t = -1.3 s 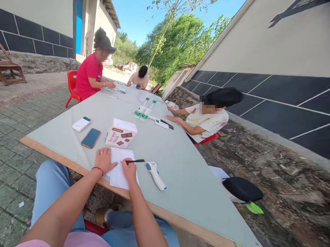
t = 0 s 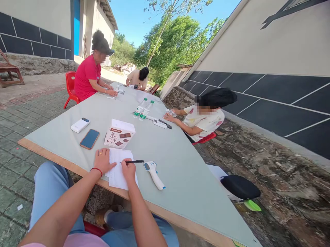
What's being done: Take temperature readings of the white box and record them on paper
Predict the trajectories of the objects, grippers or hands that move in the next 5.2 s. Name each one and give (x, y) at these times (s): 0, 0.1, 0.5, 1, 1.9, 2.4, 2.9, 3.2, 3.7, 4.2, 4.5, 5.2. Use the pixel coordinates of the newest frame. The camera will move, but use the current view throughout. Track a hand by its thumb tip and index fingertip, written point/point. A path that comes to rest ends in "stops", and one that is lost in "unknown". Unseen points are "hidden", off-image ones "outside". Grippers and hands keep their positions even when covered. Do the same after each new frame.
white Super Meal box: (120, 134) (120, 134) (120, 134) (120, 134) (120, 134) (121, 130) (117, 145) stops
white and blue infrared thermometer: (154, 175) (154, 175) (154, 175) (154, 175) (155, 174) (153, 168) (128, 165) (121, 169) (121, 170) (121, 170) (129, 165) (169, 151)
black pen: (133, 161) (134, 162) (132, 161) (132, 161) (138, 165) stops
left hand: (116, 162)/(111, 152) (116, 162)/(111, 152) (116, 162)/(111, 152) (116, 163)/(111, 152) (114, 145)/(105, 133) (116, 138)/(110, 128) (110, 149)/(108, 144) stops
right hand: (124, 162)/(123, 162) (124, 162)/(123, 163) (124, 162)/(123, 163) (124, 162)/(123, 163) (145, 166)/(149, 160) (149, 168)/(151, 168) (127, 164)/(123, 165) (116, 166)/(115, 169) (116, 166)/(114, 166) (117, 167)/(114, 167) (122, 162)/(121, 166) (147, 158)/(140, 155)

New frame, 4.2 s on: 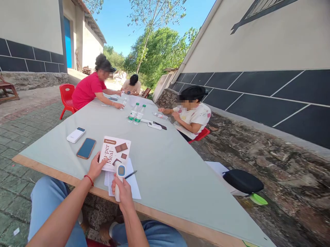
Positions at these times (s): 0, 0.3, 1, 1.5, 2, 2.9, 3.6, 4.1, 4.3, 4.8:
white Super Meal box: (115, 154) (115, 154) (115, 154) (114, 149) (116, 141) stops
white and blue infrared thermometer: (120, 179) (126, 173) (153, 159) (151, 170) (155, 177) stops
black pen: (129, 175) (129, 175) (129, 175) (129, 175) (129, 175) (130, 173) (127, 170) stops
left hand: (108, 158)/(106, 152) (108, 158)/(105, 152) (108, 158)/(105, 152) (108, 154)/(105, 150) (108, 148)/(103, 141) (116, 179)/(117, 172) stops
right hand: (115, 176)/(113, 176) (119, 170)/(119, 175) (139, 165)/(134, 162) (151, 175)/(153, 171) (136, 175)/(132, 169) (122, 166)/(123, 170) (123, 170)/(122, 171) stops

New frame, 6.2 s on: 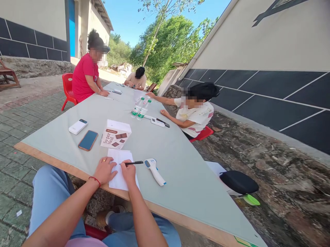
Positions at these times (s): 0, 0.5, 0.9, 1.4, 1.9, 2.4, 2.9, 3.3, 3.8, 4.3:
white Super Meal box: (116, 134) (116, 134) (116, 134) (116, 134) (116, 134) (116, 134) (116, 134) (116, 139) (116, 145) (115, 146)
white and blue infrared thermometer: (155, 172) (155, 172) (155, 172) (155, 172) (155, 172) (155, 172) (155, 172) (153, 167) (145, 158) (129, 153)
black pen: (132, 163) (133, 163) (132, 163) (133, 163) (133, 163) (134, 168) (128, 169) stops
left hand: (116, 172)/(117, 165) (116, 172)/(117, 166) (116, 172)/(117, 166) (116, 172)/(117, 166) (117, 172)/(117, 166) (116, 172)/(117, 166) (108, 148)/(99, 136) unknown
right hand: (123, 163)/(122, 165) (124, 163)/(123, 164) (124, 163)/(122, 165) (124, 163)/(122, 165) (124, 163)/(123, 165) (130, 162)/(128, 159) (141, 167)/(141, 159) (150, 171)/(153, 171) (140, 160)/(137, 165) (123, 153)/(121, 160)

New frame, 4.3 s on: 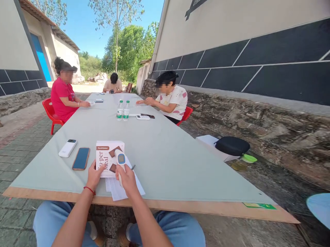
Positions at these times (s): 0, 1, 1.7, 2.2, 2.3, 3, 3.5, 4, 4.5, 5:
white Super Meal box: (109, 158) (109, 158) (110, 158) (109, 146) (111, 143) (113, 143) stops
white and blue infrared thermometer: (121, 163) (124, 162) (136, 170) (152, 167) (153, 168) (160, 174) stops
black pen: (133, 168) (133, 168) (133, 168) (133, 168) (133, 168) (136, 157) (131, 170) stops
left hand: (105, 164)/(103, 160) (106, 164)/(102, 159) (105, 164)/(102, 158) (105, 153)/(100, 148) (107, 150)/(101, 145) (120, 181)/(112, 166) (119, 181)/(115, 171) stops
right hand: (117, 165)/(118, 172) (119, 166)/(120, 173) (128, 178)/(124, 176) (154, 172)/(155, 168) (155, 172)/(156, 169) (134, 165)/(134, 166) (125, 173)/(125, 174) stops

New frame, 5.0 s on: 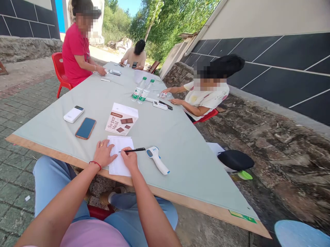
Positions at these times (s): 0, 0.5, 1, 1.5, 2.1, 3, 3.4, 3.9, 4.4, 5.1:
white Super Meal box: (122, 119) (122, 119) (122, 119) (122, 119) (122, 119) (122, 119) (122, 119) (122, 119) (122, 118) (115, 130)
white and blue infrared thermometer: (157, 160) (157, 160) (157, 160) (157, 160) (157, 160) (157, 160) (157, 160) (157, 160) (151, 153) (126, 146)
black pen: (133, 150) (133, 150) (133, 150) (134, 150) (133, 150) (134, 150) (139, 153) (136, 148) stops
left hand: (116, 155)/(114, 146) (116, 155)/(114, 147) (115, 155)/(114, 147) (115, 155)/(113, 146) (116, 155)/(114, 146) (116, 155)/(114, 146) (116, 155)/(114, 146) (111, 143)/(105, 130) (117, 127)/(112, 117) (107, 135)/(104, 129)
right hand: (123, 151)/(121, 152) (123, 151)/(122, 152) (123, 151)/(122, 153) (124, 151)/(122, 152) (123, 151)/(122, 152) (124, 151)/(123, 152) (128, 149)/(126, 149) (139, 150)/(134, 142) (149, 157)/(151, 156) (119, 147)/(117, 152)

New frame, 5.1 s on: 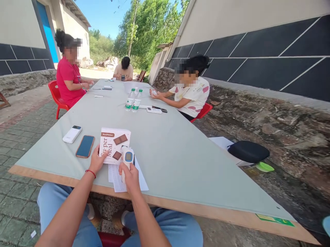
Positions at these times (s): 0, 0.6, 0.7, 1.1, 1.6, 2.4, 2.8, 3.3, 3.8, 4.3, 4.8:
white Super Meal box: (114, 145) (114, 145) (115, 145) (114, 146) (114, 145) (120, 136) (119, 139) stops
white and blue infrared thermometer: (127, 161) (127, 161) (127, 161) (133, 156) (148, 154) (160, 164) (159, 168) stops
black pen: (134, 161) (134, 161) (134, 161) (134, 161) (134, 161) (134, 161) (133, 170) (131, 174) (130, 171) (128, 172) (127, 172)
left hand: (108, 151)/(104, 145) (108, 151)/(105, 146) (108, 151)/(105, 146) (108, 150)/(105, 144) (108, 150)/(105, 144) (113, 144)/(107, 135) (111, 159)/(102, 146) (119, 167)/(106, 150) stops
right hand: (121, 162)/(121, 168) (121, 163)/(120, 167) (121, 163)/(120, 165) (125, 159)/(124, 165) (134, 159)/(130, 155) (144, 165)/(142, 160) (133, 165)/(129, 159) (131, 162)/(128, 160) (128, 166)/(129, 166) stops

